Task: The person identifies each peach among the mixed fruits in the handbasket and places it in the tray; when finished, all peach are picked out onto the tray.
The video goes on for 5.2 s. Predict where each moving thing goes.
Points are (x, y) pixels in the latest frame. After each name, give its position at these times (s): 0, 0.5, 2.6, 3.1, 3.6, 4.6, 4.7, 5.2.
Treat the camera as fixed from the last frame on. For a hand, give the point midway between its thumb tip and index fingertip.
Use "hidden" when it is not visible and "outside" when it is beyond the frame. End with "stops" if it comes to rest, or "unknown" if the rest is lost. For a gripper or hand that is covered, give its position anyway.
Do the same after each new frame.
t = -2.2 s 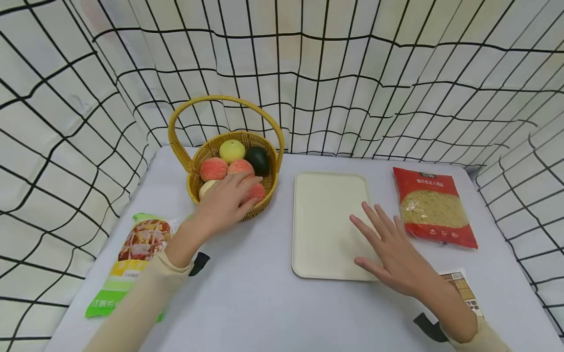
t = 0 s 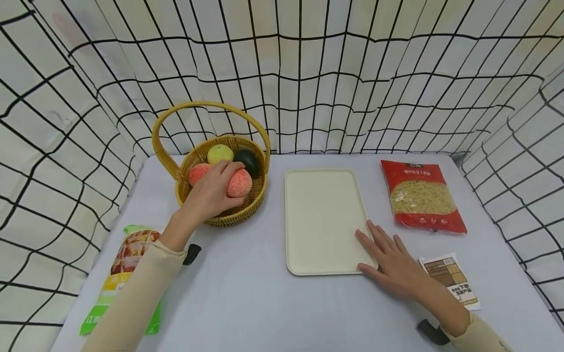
pink-red speckled peach: (237, 183) (236, 180) (258, 192) (267, 201) (274, 206) (291, 222) (292, 224) (298, 230)
left hand: (235, 183) (234, 180) (256, 194) (265, 203) (271, 207) (288, 224) (289, 225) (294, 232)

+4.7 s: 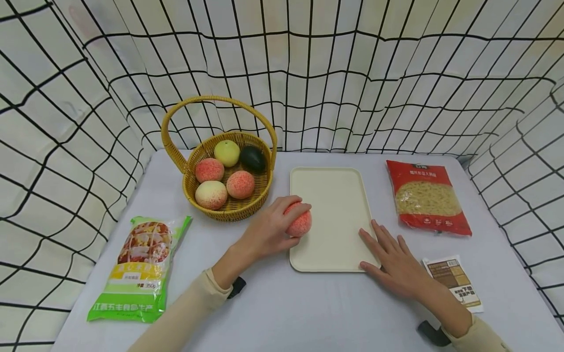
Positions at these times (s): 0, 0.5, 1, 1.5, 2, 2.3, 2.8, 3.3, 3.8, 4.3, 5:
pink-red speckled peach: (297, 220) (303, 227) (306, 232) (310, 235) (311, 238) (312, 239) (311, 240) (310, 236) (307, 231) stops
left hand: (294, 222) (298, 229) (302, 234) (305, 237) (308, 240) (309, 241) (309, 241) (310, 237) (308, 235) (308, 235) (298, 224)

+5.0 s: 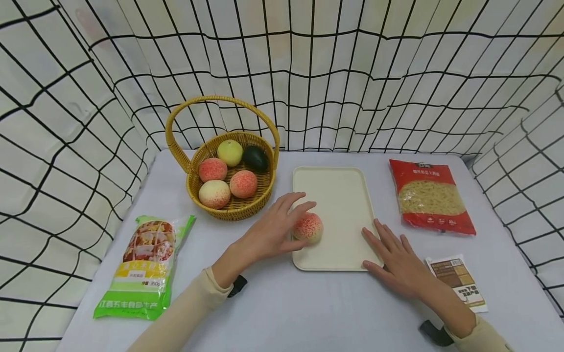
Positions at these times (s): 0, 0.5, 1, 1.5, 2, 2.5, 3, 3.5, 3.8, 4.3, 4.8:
left hand: (300, 223) (283, 205) (269, 193) (248, 183) (227, 176) (215, 176) (214, 178) (214, 182) (213, 183) (216, 187) (220, 190)

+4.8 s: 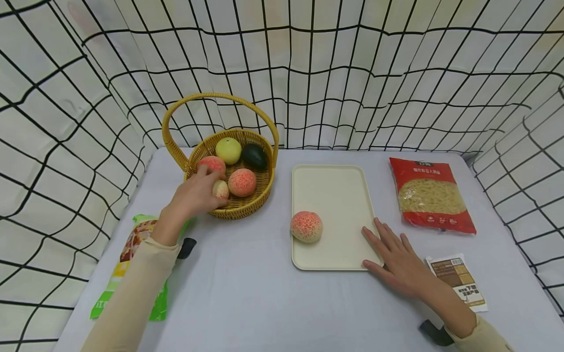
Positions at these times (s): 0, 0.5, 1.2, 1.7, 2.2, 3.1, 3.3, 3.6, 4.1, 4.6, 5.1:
pale cream peach with pink blush: (214, 192) (216, 193) (217, 193) (217, 193) (217, 189) (218, 182) (220, 180) (223, 179) (233, 179) (247, 183) (265, 191)
left hand: (218, 189) (218, 192) (221, 195) (221, 195) (220, 190) (220, 182) (222, 181) (225, 179) (234, 178) (249, 182) (268, 190)

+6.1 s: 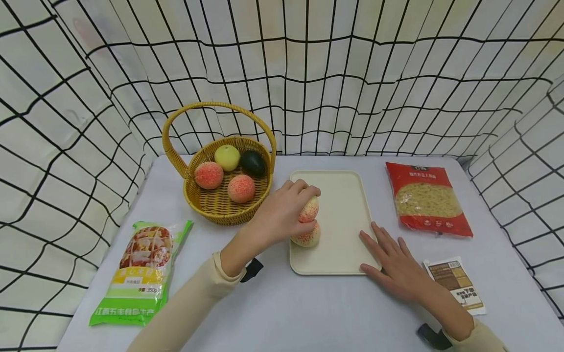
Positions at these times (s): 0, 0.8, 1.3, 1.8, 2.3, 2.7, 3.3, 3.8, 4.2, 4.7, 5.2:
pale cream peach with pink blush: (304, 208) (338, 226) (347, 234) (347, 238) (347, 241) (347, 243) (346, 243) (346, 243) (345, 244) stops
left hand: (305, 208) (336, 226) (343, 235) (344, 239) (345, 243) (344, 244) (343, 245) (345, 248) (346, 248) (348, 244) (346, 230)

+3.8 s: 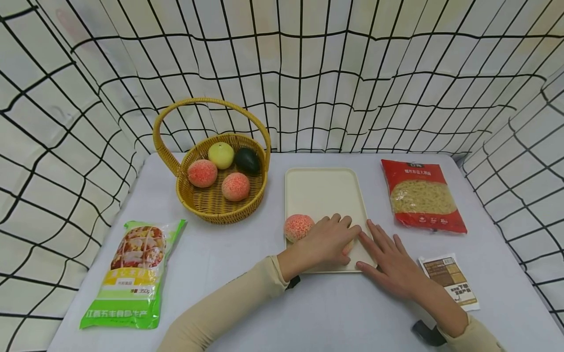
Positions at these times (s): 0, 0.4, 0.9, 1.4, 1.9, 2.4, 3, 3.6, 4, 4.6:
left hand: (341, 246) (342, 247) (344, 242) (342, 228) (314, 204) (275, 189) (226, 175) (205, 167) stops

